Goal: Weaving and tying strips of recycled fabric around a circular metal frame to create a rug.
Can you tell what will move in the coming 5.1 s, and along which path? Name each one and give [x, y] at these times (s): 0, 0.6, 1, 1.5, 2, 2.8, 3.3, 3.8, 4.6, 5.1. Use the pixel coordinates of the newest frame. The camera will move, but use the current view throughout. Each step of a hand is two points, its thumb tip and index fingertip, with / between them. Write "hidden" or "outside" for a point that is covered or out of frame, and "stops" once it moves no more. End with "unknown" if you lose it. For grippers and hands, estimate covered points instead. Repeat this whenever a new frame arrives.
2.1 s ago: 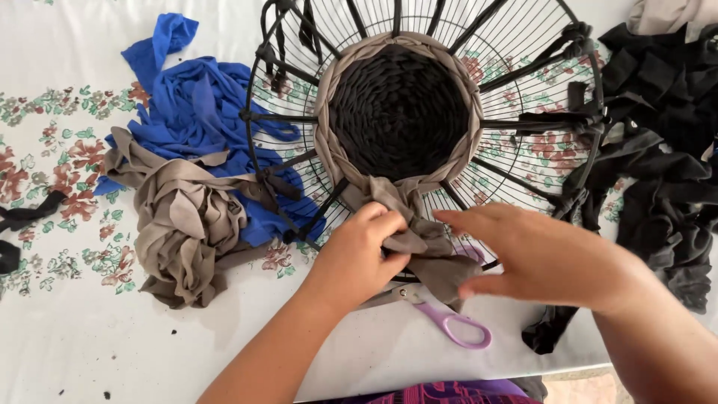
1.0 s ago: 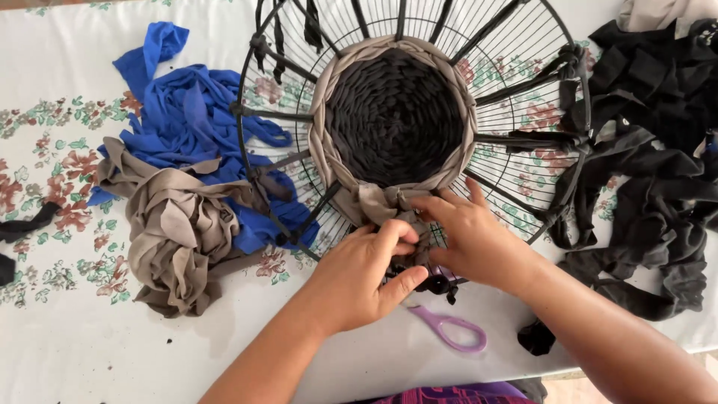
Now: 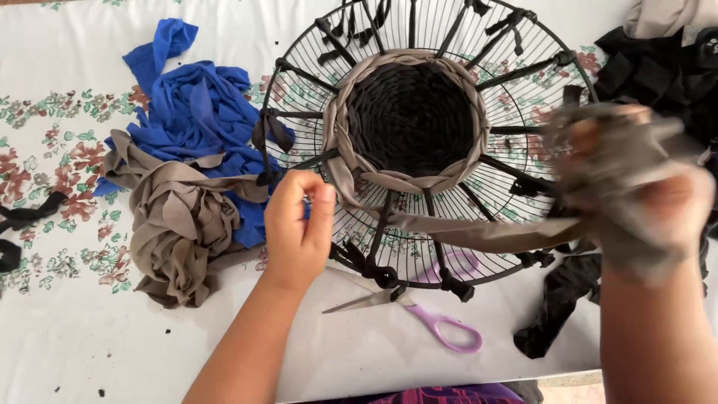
round black wire frame with woven rug: [408, 121] [403, 119] [402, 120] [426, 125] [420, 130] [411, 116] [405, 113] [431, 118] [421, 118] [447, 123]
small bunched taupe fabric strip: [617, 180] [513, 216] [506, 241] [461, 259] [459, 265] [409, 231] [480, 205] [430, 208] [436, 223] [578, 165]
left hand: [336, 191]/[328, 199] [334, 188]/[329, 177] [362, 198]/[350, 186] [373, 207]/[365, 204] [451, 307]/[434, 279] [405, 264]/[395, 265] [380, 226]/[360, 233] [386, 230]/[390, 218] [466, 306]/[452, 256] [385, 253]/[390, 238]
right hand: [627, 167]/[623, 131] [500, 172]/[485, 174] [499, 197]/[512, 222] [462, 239]/[451, 208] [524, 218]/[496, 210] [442, 252]/[402, 180] [501, 216]/[487, 197] [448, 243]/[447, 216] [480, 242]/[454, 191] [592, 165]/[596, 143]

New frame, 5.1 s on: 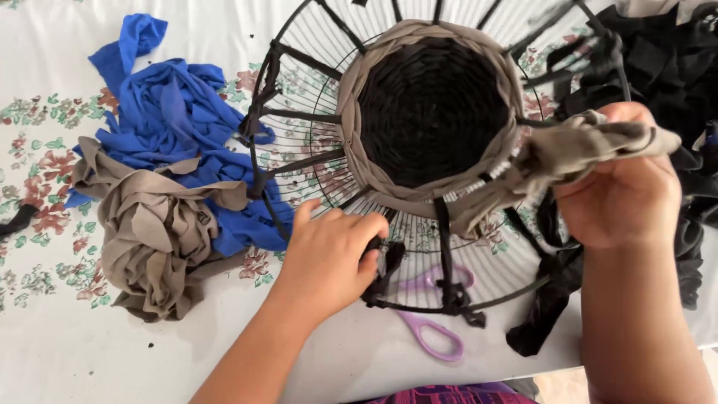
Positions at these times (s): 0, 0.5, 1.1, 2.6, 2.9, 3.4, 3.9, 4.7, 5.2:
round black wire frame with woven rug: [431, 114] [400, 123] [401, 131] [410, 121] [406, 126] [422, 131] [421, 133] [423, 129] [409, 121]
small bunched taupe fabric strip: [572, 155] [552, 194] [509, 217] [449, 231] [469, 217] [439, 238] [466, 258] [404, 248] [451, 228]
left hand: [372, 253]/[376, 238] [255, 202]/[276, 191] [407, 270]/[386, 260] [301, 232]/[330, 212] [420, 282]/[429, 247] [391, 257]/[368, 254] [391, 262]/[376, 237] [404, 270]/[373, 283] [413, 271]/[390, 235]
right hand: [586, 154]/[591, 131] [595, 164]/[560, 190] [490, 209]/[502, 200] [455, 238]/[447, 211] [482, 209]/[473, 181] [468, 260]/[444, 236] [476, 248]/[468, 222] [441, 285]/[423, 213] [483, 237]/[469, 214]

